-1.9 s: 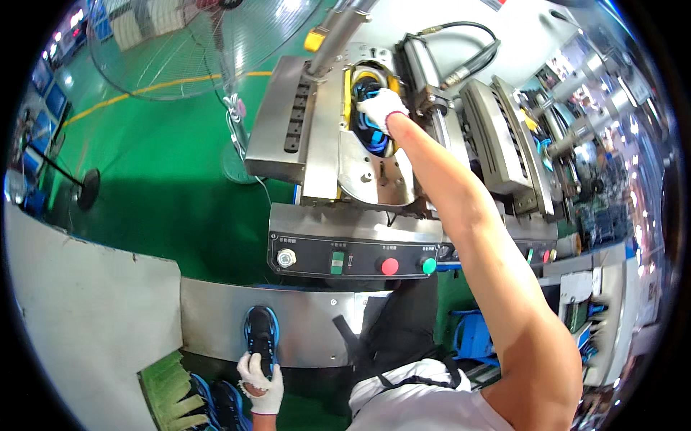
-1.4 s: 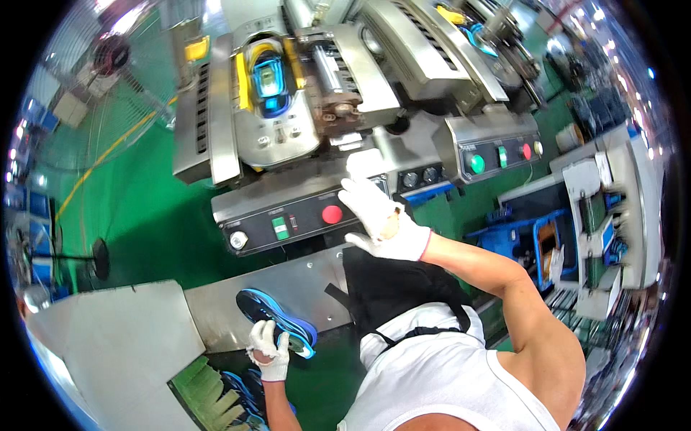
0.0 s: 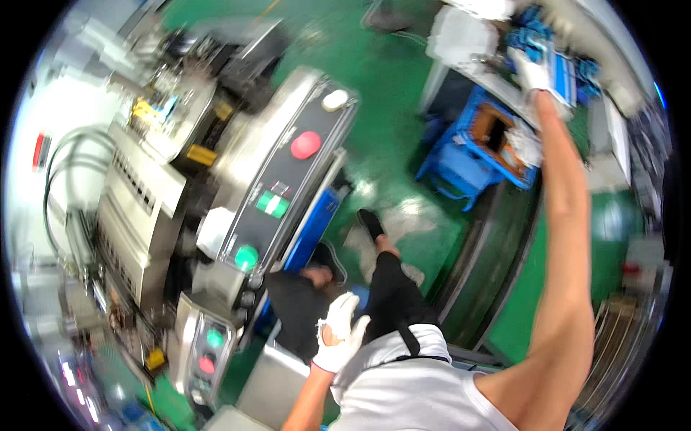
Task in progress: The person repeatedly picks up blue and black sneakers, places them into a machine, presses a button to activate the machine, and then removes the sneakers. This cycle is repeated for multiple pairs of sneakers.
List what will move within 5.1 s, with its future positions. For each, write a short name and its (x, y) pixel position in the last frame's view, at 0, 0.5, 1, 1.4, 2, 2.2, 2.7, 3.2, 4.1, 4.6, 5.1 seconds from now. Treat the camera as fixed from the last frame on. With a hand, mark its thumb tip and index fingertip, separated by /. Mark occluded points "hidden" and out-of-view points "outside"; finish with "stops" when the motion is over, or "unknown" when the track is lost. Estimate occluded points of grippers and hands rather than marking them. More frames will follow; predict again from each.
blue and black sneaker: (162, 110) (162, 110) (162, 110) (162, 110) (162, 110) (162, 110) (190, 126) (189, 275) (280, 331) (280, 333) (296, 347)
blue and black sneaker: hidden outside outside (296, 418) (316, 282) (364, 206) (397, 230) (312, 139) (186, 121) (167, 130) (161, 121)
left hand: (364, 318)/(356, 299) (313, 367)/(302, 360) (346, 429)/outside (316, 412)/(304, 413) (231, 268)/(202, 224) (189, 150)/(169, 137) (162, 105)/(159, 101) (219, 304)/(211, 299) (306, 365)/(305, 356) (304, 364)/(303, 351) (304, 345)/(304, 335)
right hand: (511, 51)/(519, 48) (450, 137)/(462, 125) (383, 235)/(386, 211) (304, 333)/(302, 307) (354, 269)/(331, 262) (403, 216)/(378, 207) (431, 257)/(419, 238) (355, 182)/(364, 183) (195, 127)/(211, 105) (181, 141)/(198, 115) (265, 275)/(249, 232)

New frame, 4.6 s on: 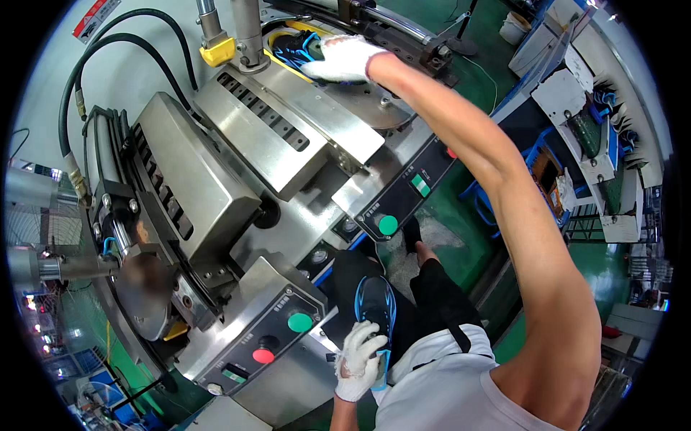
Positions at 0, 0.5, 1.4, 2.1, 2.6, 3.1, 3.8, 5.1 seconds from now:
blue and black sneaker: (108, 248) hidden hidden hidden hidden hidden (150, 257) (283, 411)
blue and black sneaker: (375, 318) (395, 333) (625, 200) hidden hidden hidden hidden hidden
blue and black sneaker: (302, 52) (314, 31) stops
blue and black sneaker: hidden hidden hidden outside outside (332, 416) (379, 349) (143, 264)
left hand: (376, 355)/(385, 340) (383, 333)/(390, 322) (523, 305)/(543, 289) (413, 337)/(407, 329) outside (343, 414)/(335, 417) (157, 252)/(128, 242) (315, 407)/(296, 409)
right hand: (307, 73)/(326, 56) (363, 250)/(365, 198) (619, 208)/(620, 210) (606, 170)/(610, 177) (487, 220)/(491, 201) (383, 305)/(370, 284) (407, 320)/(379, 291) (123, 253)/(130, 235)

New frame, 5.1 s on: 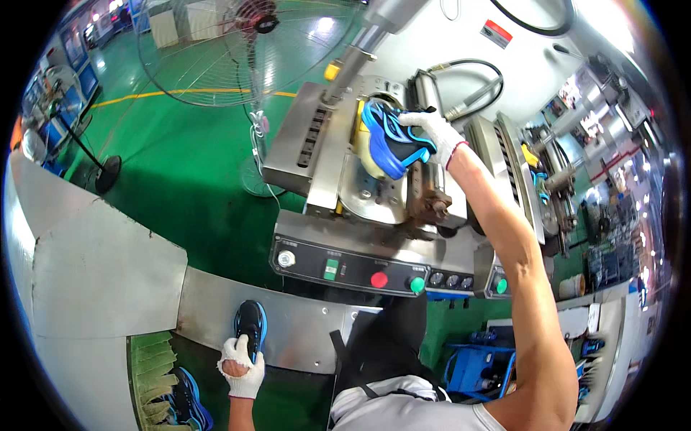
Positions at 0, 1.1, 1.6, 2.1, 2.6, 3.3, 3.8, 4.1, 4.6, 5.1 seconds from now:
blue and black sneaker: (250, 329) (260, 327) (290, 342) (475, 357) (557, 372) hidden hidden hidden hidden (588, 351)
blue and black sneaker: (394, 140) (387, 150) (430, 147) stops
blue and black sneaker: hidden hidden hidden hidden hidden hidden outside outside (260, 425) (337, 376)
left hand: (259, 356)/(244, 339) (263, 342)/(242, 325) (273, 335)/(274, 327) (463, 348)/(473, 344) (481, 390)/(503, 380) (415, 364)/(419, 351) (165, 421)/(161, 423) outside outside (340, 380)/(341, 373)
right hand: (401, 119)/(399, 120) (374, 130)/(386, 127) (388, 301)/(399, 269) (426, 390)/(456, 355) (553, 377)/(553, 379) (554, 348)/(554, 349) (464, 335)/(472, 324) (465, 323)/(473, 310) (439, 318)/(444, 295) (345, 381)/(345, 360)

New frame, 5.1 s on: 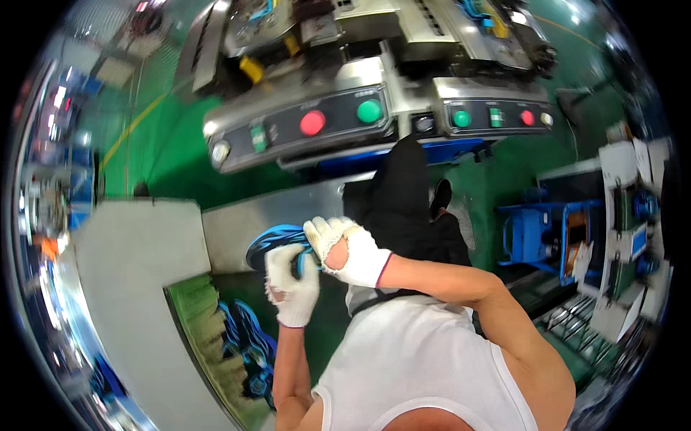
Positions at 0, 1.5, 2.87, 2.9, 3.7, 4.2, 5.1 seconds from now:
blue and black sneaker: (475, 11) (507, 20) (406, 185) (406, 186) (644, 237) (639, 197) hidden
blue and black sneaker: (279, 248) (533, 179) hidden hidden outside stops
left hand: (307, 256)/(300, 248) outside (393, 215)/(405, 204) (393, 215)/(405, 204) (586, 278)/(617, 273) (459, 224)/(469, 215) (276, 327)/(256, 328)
right hand: (321, 259)/(315, 235) (529, 208)/(540, 201) (428, 124)/(441, 87) (425, 130)/(435, 93) (577, 239)/(586, 245) (625, 196)/(630, 219) (481, 195)/(492, 183)

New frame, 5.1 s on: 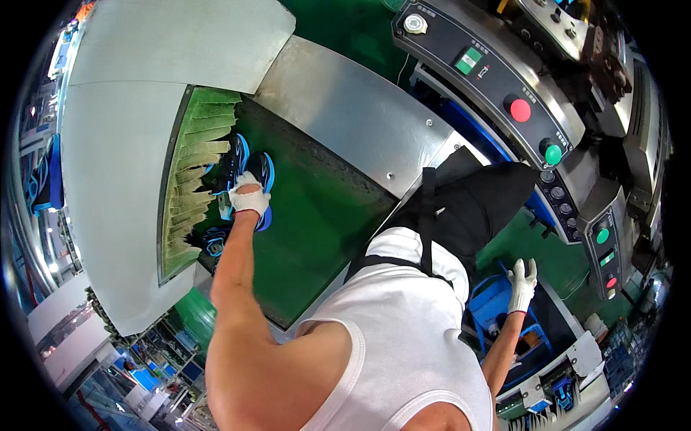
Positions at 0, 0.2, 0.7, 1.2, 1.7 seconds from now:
blue and black sneaker: (590, 3) (590, 3) (590, 3) outside hidden
blue and black sneaker: (262, 192) (270, 191) (443, 158) (539, 276) (551, 214)
left hand: (268, 193)/(247, 179) (277, 192)/(256, 176) (412, 125)/(425, 82) (551, 2)/outside unknown
right hand: (520, 260)/(530, 259) (515, 248)/(528, 240) (504, 172)/(471, 152) (535, 275)/(543, 247) (531, 263)/(547, 235)

